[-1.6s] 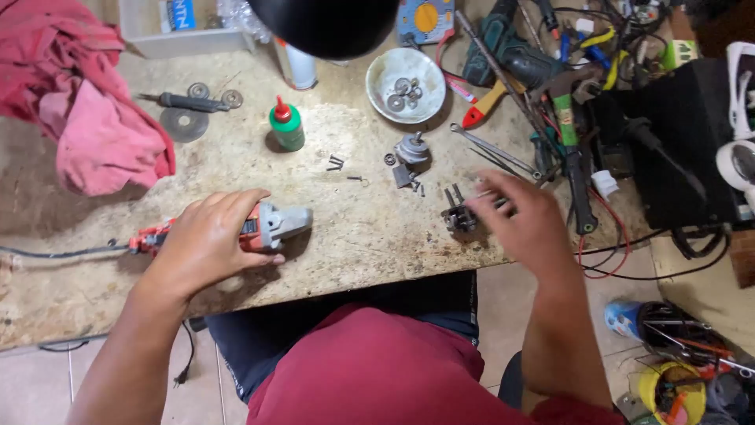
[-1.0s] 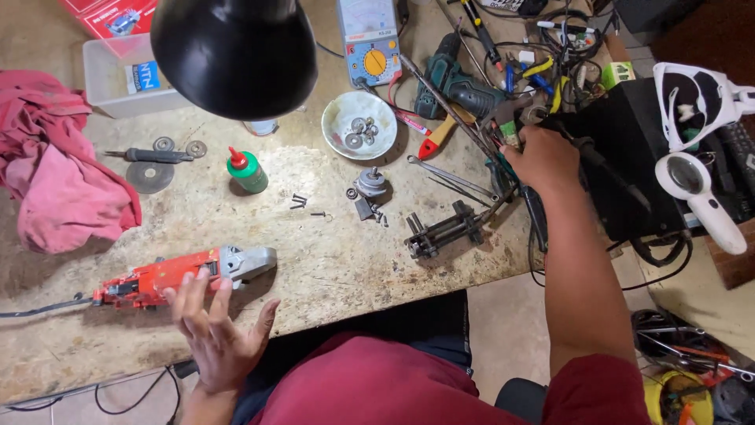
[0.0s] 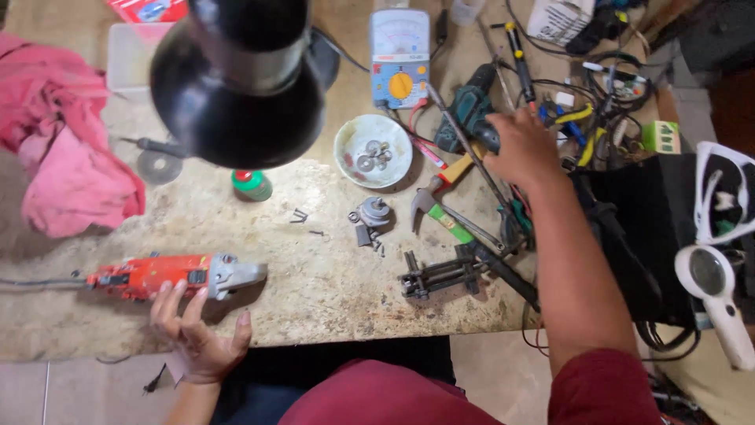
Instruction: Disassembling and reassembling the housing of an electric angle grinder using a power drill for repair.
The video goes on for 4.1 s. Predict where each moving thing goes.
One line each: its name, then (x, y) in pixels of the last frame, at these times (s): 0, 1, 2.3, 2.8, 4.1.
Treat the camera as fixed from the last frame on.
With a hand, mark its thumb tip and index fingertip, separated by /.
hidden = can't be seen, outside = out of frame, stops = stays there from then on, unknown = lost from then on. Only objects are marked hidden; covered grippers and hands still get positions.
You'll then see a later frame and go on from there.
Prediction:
teal cordless drill: (474, 116) (537, 32) (411, 325) (388, 299) (387, 293)
small black screw: (316, 233) (300, 214) (262, 300) (245, 282) (246, 281)
left hand: (243, 313)/(202, 295) (316, 230)/(321, 235) (263, 298)/(272, 289) (257, 287)/(272, 272) (248, 283)/(264, 270)
right hand: (484, 157)/(489, 116) (519, 75)/(564, 28) (413, 373)/(378, 327) (397, 305)/(351, 312) (396, 289)/(351, 311)

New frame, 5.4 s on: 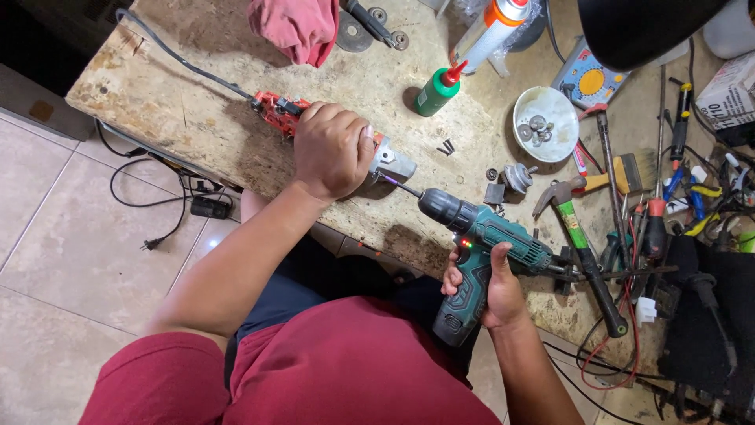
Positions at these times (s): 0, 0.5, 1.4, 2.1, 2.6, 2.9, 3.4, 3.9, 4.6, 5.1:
red angle grinder: (336, 139) (334, 136) (331, 138) (337, 139) (336, 142) (335, 146) (335, 146) (335, 146) (346, 153) (340, 147)
teal cordless drill: (486, 248) (486, 243) (495, 261) (529, 231) (538, 237) (553, 262) (541, 272) (525, 273) (501, 262) (493, 257)
small black screw: (451, 145) (451, 145) (451, 145) (451, 145) (460, 139) (460, 152) (423, 164) (398, 180) hidden hidden
left hand: (371, 129)/(364, 134) (372, 127)/(364, 136) (376, 145)/(362, 137) (356, 206)/(374, 136) (415, 171)/(410, 124) (458, 167)/(464, 136) (429, 175)/(425, 170) (398, 179)/(391, 183) (370, 218)/(390, 137) (372, 206)/(382, 139)
right hand: (511, 245)/(452, 257) (511, 244)/(447, 253) (527, 267)/(454, 261) (544, 225)/(490, 220) (562, 243)/(497, 231) (580, 282)/(505, 252) (564, 290)/(490, 265) (546, 290)/(479, 270) (533, 268)/(460, 263) (525, 264)/(455, 261)

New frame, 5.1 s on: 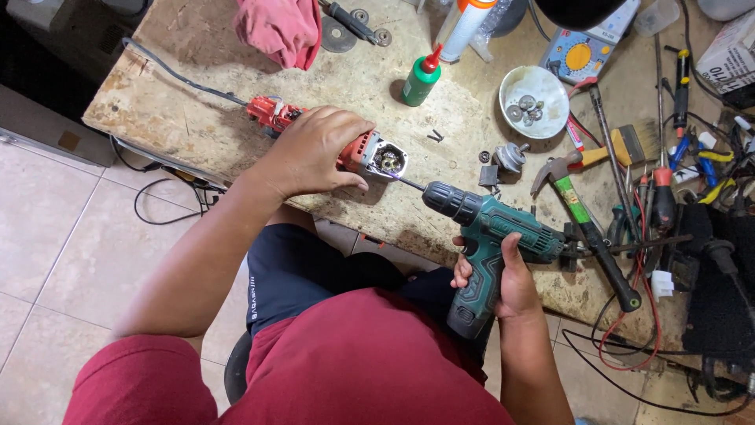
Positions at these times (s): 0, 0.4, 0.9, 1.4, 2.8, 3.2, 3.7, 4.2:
red angle grinder: (328, 137) (328, 137) (326, 135) (327, 131) (322, 116) (321, 116) (310, 119) (310, 119)
teal cordless drill: (490, 234) (485, 231) (481, 231) (476, 224) (519, 215) (522, 214) (541, 237) (526, 242)
small black screw: (438, 133) (438, 133) (438, 133) (438, 133) (438, 133) (440, 134) (440, 132) (407, 145)
left hand: (365, 192)/(369, 127) (356, 201)/(375, 126) (354, 187)/(371, 132) (360, 184)/(370, 130) (356, 163)/(371, 105) (369, 170)/(366, 99) (446, 147)/(447, 134) (414, 155)/(407, 152)
right hand: (521, 236)/(453, 242) (511, 228)/(446, 240) (502, 229)/(450, 245) (499, 225)/(443, 238) (533, 212)/(485, 212) (536, 211)/(484, 209) (563, 255)/(491, 231) (546, 255)/(478, 235)

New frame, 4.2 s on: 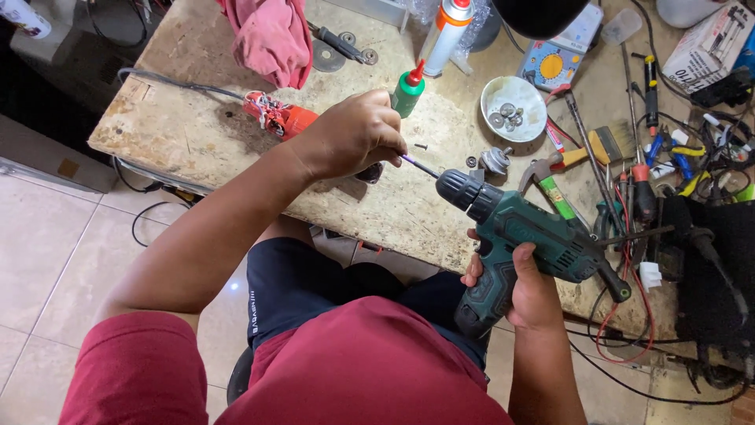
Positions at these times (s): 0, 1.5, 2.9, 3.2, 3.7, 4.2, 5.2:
red angle grinder: (302, 128) (314, 135) (313, 135) (302, 147) (310, 145) (304, 137) (290, 128)
teal cordless drill: (514, 236) (474, 222) (468, 215) (511, 229) (499, 217) (511, 227) (502, 228)
small black screw: (420, 146) (420, 146) (420, 146) (420, 146) (420, 146) (421, 150) (388, 143)
left hand: (404, 160)/(398, 157) (346, 126)/(332, 136) (349, 129)/(333, 138) (345, 180)/(335, 138) (307, 173)/(336, 131) (371, 170)/(365, 119) (388, 151)/(384, 142)
right hand: (533, 246)/(470, 233) (493, 220)/(436, 230) (488, 218)/(428, 222) (526, 233)/(472, 228) (511, 211)/(465, 215) (525, 231)/(470, 226) (514, 236)/(461, 222)

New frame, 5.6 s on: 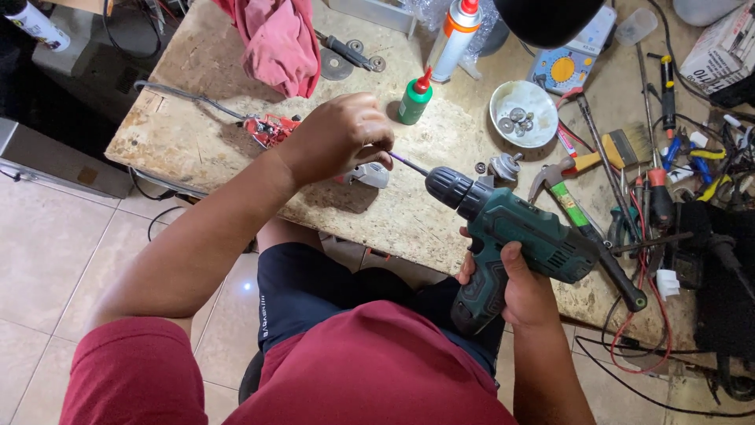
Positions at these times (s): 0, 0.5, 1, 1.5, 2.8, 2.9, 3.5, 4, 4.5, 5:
red angle grinder: (297, 139) (297, 139) (316, 152) (317, 153) (315, 151) (314, 151) (316, 149) (317, 151) (329, 158) (382, 153)
teal cordless drill: (507, 233) (504, 229) (488, 220) (475, 213) (478, 218) (507, 231) (666, 165) (627, 148) (624, 150) (623, 158)
small black screw: (383, 151) (380, 156) (367, 156) hidden hidden hidden hidden hidden hidden hidden
left hand: (390, 160)/(379, 149) (385, 162)/(379, 154) (368, 195)/(365, 143) (345, 174)/(360, 142) (330, 185)/(359, 138) (320, 198)/(358, 140) (322, 172)/(325, 97) (322, 185)/(337, 138) (329, 191)/(353, 149) (391, 178)/(400, 144)
right hand: (516, 243)/(463, 230) (511, 236)/(458, 230) (506, 216)/(446, 226) (491, 206)/(436, 225) (494, 218)/(445, 229) (527, 237)/(472, 239) (635, 169)/(654, 159) (607, 165)/(671, 148) (613, 167)/(676, 143) (666, 266)/(663, 269)

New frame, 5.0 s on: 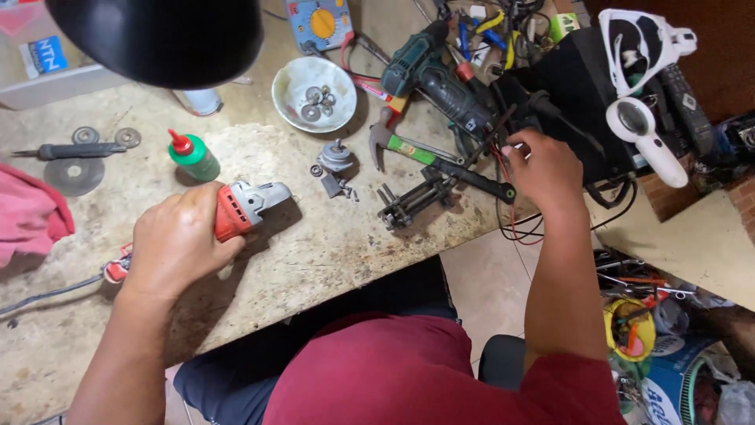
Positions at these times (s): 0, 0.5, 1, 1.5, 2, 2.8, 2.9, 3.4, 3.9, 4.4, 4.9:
red angle grinder: (203, 227) (204, 214) (215, 213) stops
teal cordless drill: (425, 73) (425, 73) (425, 73) (425, 73) (396, 46) stops
thin dark metal rod tool: hidden hidden hidden hidden hidden (487, 137) (485, 138) (484, 174) (514, 183) (512, 179) hidden
left hand: (234, 240)/(216, 203) (244, 240)/(205, 185) (260, 255)/(217, 236) (263, 253)/(227, 235) (260, 252)/(226, 233) (261, 252)/(229, 236) (258, 252)/(225, 236) (258, 254)/(225, 235) (262, 253)/(228, 237) (271, 264)/(236, 247) (269, 264)/(237, 248)
right hand: (507, 149)/(508, 151) (488, 187)/(485, 186) (487, 127)/(495, 121) (479, 137)/(479, 89) (434, 105)/(443, 63) (491, 141)/(493, 141) (491, 142)/(491, 142) (482, 175)/(471, 179) (518, 190)/(520, 192) (523, 180)/(517, 167) (402, 236)/(405, 201)

